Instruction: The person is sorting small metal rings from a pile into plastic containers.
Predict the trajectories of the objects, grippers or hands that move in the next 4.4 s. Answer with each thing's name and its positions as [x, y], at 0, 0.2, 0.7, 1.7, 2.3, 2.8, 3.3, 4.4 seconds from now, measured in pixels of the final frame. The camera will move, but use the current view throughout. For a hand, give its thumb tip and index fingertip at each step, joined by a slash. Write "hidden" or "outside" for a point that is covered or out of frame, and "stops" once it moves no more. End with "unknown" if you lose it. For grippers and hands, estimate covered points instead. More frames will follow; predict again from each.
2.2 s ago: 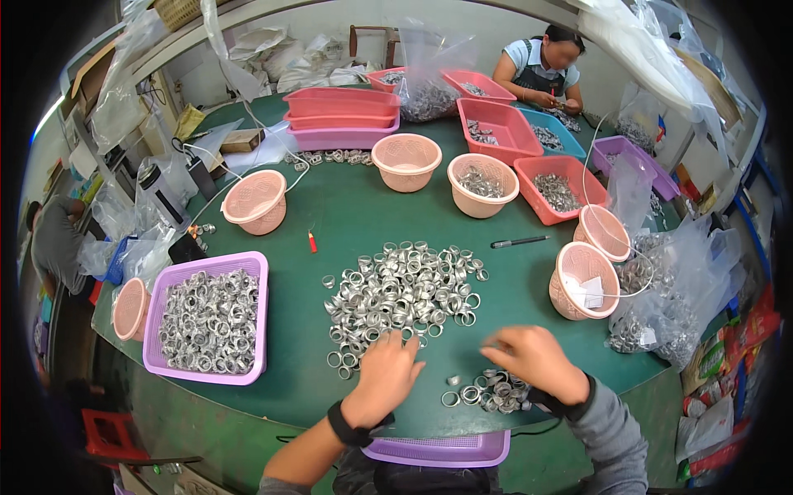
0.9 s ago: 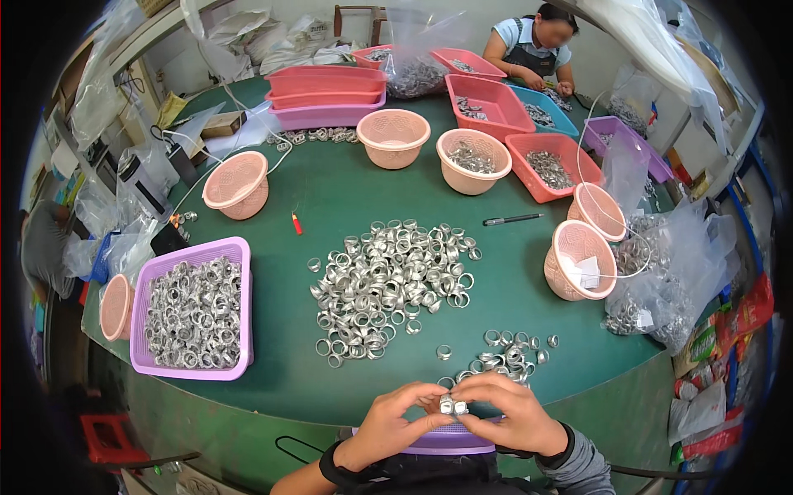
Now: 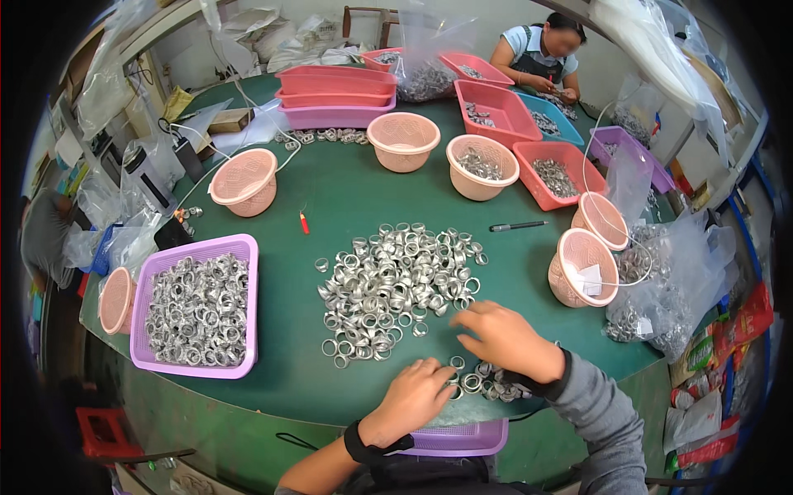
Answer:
silver metal ring: [420, 329] [420, 329] [424, 327] [471, 379] hidden hidden hidden hidden
silver metal ring: hidden [447, 303] [492, 354] [506, 376] hidden hidden hidden hidden
silver metal ring: hidden hidden [468, 303] [468, 303] [463, 304] [475, 349] [498, 385] [501, 380]
silver metal ring: hidden hidden hidden hidden hidden [464, 361] [487, 381] [460, 392]
left hand: [451, 388]/[451, 369] [417, 356]/[422, 338] [420, 345]/[421, 336] [460, 397]/[456, 388] [478, 382]/[478, 362] [462, 373]/[458, 354] [487, 401]/[481, 385] [459, 397]/[449, 384]
right hand: [466, 339]/[458, 321] [458, 314]/[452, 307] [501, 367]/[502, 357] [510, 379]/[508, 367] [471, 309]/[483, 302] [479, 358]/[492, 339] [496, 392]/[490, 366] [500, 389]/[502, 372]

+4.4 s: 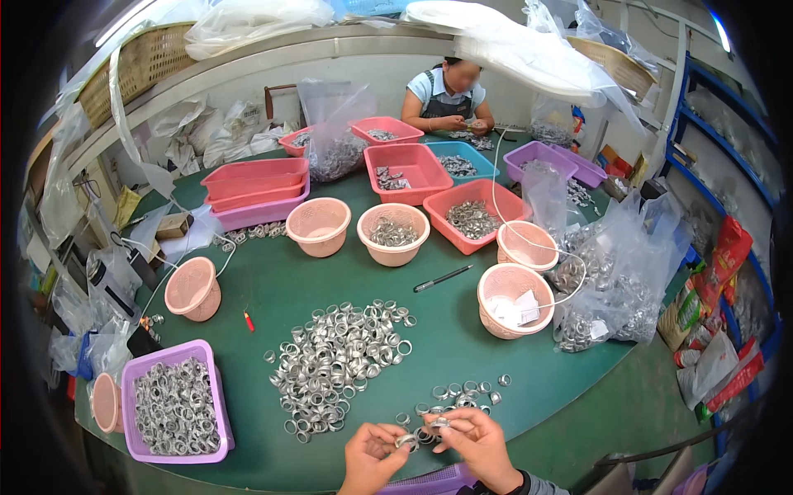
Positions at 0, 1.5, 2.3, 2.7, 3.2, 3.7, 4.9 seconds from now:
silver metal ring: [439, 423] [463, 396] hidden hidden hidden hidden hidden
silver metal ring: [406, 441] [426, 423] hidden hidden hidden hidden hidden
silver metal ring: hidden hidden [405, 352] [491, 389] [480, 436] [431, 447] [431, 444]
silver metal ring: hidden hidden hidden [386, 355] [405, 388] [418, 445] [419, 443]
left hand: [407, 445]/[394, 435] [426, 433]/[426, 421] [399, 444]/[399, 436] [390, 369]/[386, 363] [400, 401]/[396, 394] [419, 458]/[419, 446] [426, 458]/[426, 449]
right hand: [444, 431]/[443, 415] [469, 400]/[477, 383] [407, 361]/[410, 354] [493, 384]/[490, 379] [478, 432]/[477, 426] [428, 448]/[428, 438] [437, 457]/[431, 432]

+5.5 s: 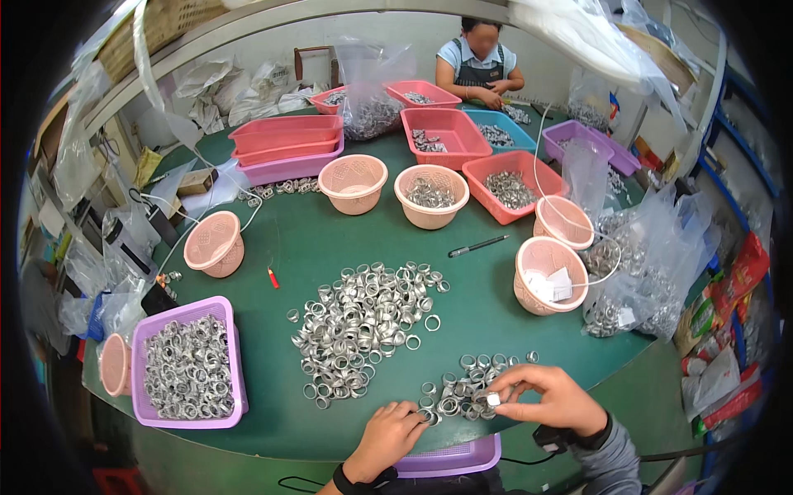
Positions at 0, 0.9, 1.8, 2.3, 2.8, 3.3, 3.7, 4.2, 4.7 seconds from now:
silver metal ring: [431, 323] [462, 327] [464, 427] [464, 430] [496, 384] hidden hidden hidden hidden
silver metal ring: [413, 343] [417, 340] [452, 425] [442, 426] [459, 388] hidden hidden hidden hidden
silver metal ring: hidden hidden hidden hidden hidden [408, 329] [465, 344] [489, 401] [481, 411]
silver metal ring: hidden hidden hidden hidden hidden hidden [412, 339] [464, 403] [464, 411]
left hand: [426, 426]/[423, 420] [424, 368]/[415, 356] [441, 419]/[454, 406] [431, 418]/[442, 410] [453, 394]/[453, 382] [401, 390]/[401, 382] [416, 359]/[412, 351] [462, 417]/[458, 407] [461, 424]/[459, 416]
right hand: [497, 411]/[490, 389] [466, 331]/[470, 322] [471, 423]/[470, 415] [474, 424]/[474, 416] [501, 384]/[502, 376] [416, 337]/[417, 327] [466, 345]/[464, 332] [489, 401]/[480, 395] [488, 408]/[480, 398]

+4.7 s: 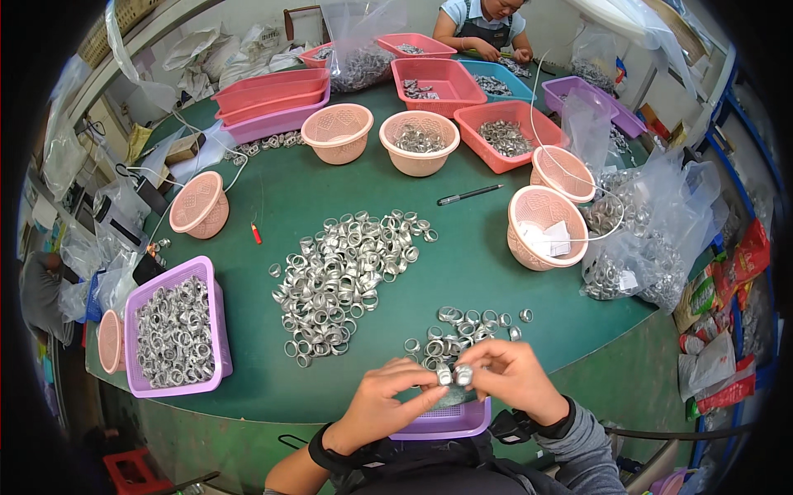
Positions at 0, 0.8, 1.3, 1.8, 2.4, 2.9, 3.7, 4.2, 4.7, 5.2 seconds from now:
silver metal ring: [444, 375] [408, 347] hidden hidden hidden hidden hidden hidden hidden hidden
silver metal ring: hidden hidden [391, 296] [469, 304] [452, 382] [457, 387] [453, 391] [506, 378] [501, 401] [485, 405]
silver metal ring: hidden hidden hidden [382, 309] [439, 380] [442, 387] [437, 387] [411, 377] hidden hidden
silver metal ring: hidden hidden hidden hidden hidden hidden hidden hidden [400, 272] [416, 346]
left hand: [440, 390]/[437, 380] [408, 359]/[407, 344] [372, 341]/[369, 328] [386, 327]/[377, 321] [434, 399]/[439, 389] [439, 405]/[440, 396] [434, 406]/[435, 394] [407, 376]/[396, 376] [400, 284]/[397, 272] [410, 360]/[409, 352]
right hand: [470, 372]/[462, 361] [436, 309]/[435, 299] [401, 292]/[401, 284] [474, 306]/[472, 298] [455, 381]/[443, 372] [458, 386]/[446, 381] [453, 390]/[440, 382] [503, 379]/[495, 370] [499, 401]/[493, 393] [483, 406]/[476, 397]

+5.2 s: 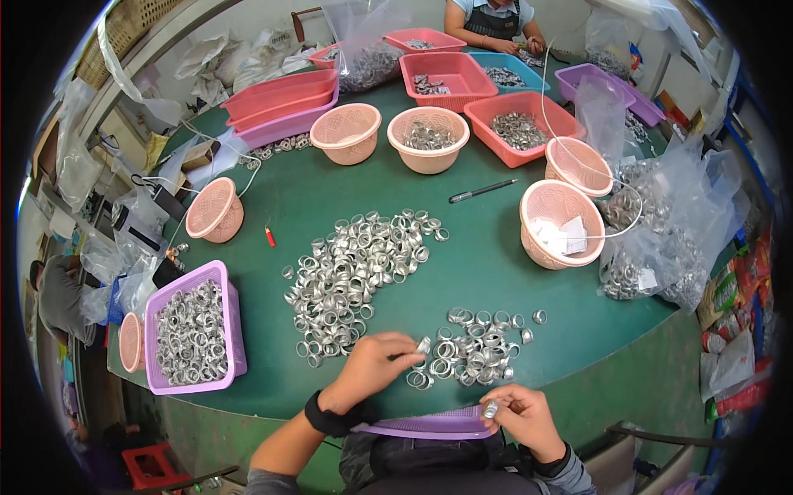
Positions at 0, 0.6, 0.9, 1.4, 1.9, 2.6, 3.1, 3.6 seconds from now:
silver metal ring: [491, 410] [446, 413] [447, 410] [455, 395] [464, 400] [459, 403] [488, 390] [512, 358]
silver metal ring: [424, 346] [426, 410] [425, 405] [446, 386] [446, 394] [441, 396] [439, 381] [459, 340]
left hand: [417, 362]/[416, 353] [418, 409]/[420, 406] [424, 412]/[426, 406] [446, 404]/[447, 389] [443, 403]/[446, 393] [442, 408]/[442, 398] [441, 393]/[435, 390] [460, 345]/[456, 338]
right hand: [489, 410]/[482, 400] [444, 413]/[439, 403] [446, 410]/[440, 402] [455, 395]/[453, 384] [463, 396]/[457, 386] [458, 399]/[452, 389] [488, 388]/[485, 379] [515, 353]/[516, 347]

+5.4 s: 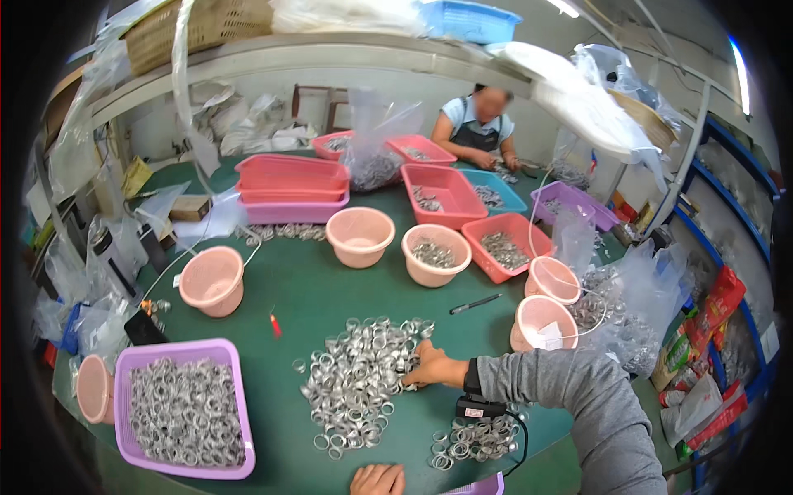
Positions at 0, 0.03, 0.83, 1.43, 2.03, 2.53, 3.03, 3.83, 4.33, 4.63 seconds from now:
silver metal ring: hidden hidden hidden [396, 430] [391, 461] [446, 475] [458, 473] hidden hidden hidden
silver metal ring: hidden hidden hidden hidden [394, 399] [460, 467] [473, 467] [522, 422] hidden hidden
silver metal ring: hidden hidden hidden hidden hidden hidden hidden hidden [345, 438] [354, 456]
left hand: [397, 473]/[396, 468] [397, 472]/[395, 466] [393, 437]/[389, 421] [409, 452]/[401, 443] [396, 474]/[390, 452] [446, 487]/[443, 461] [452, 484]/[452, 458] [422, 464]/[418, 449] [354, 444]/[350, 439] [351, 456]/[348, 444]
right hand: [405, 378]/[423, 351] [402, 378]/[420, 352] [419, 404]/[426, 396] [435, 418]/[435, 412] [410, 409]/[403, 404] [469, 476]/[455, 450] [486, 469]/[472, 450] [517, 432]/[517, 417] [398, 436]/[396, 423] [395, 428]/[392, 423]

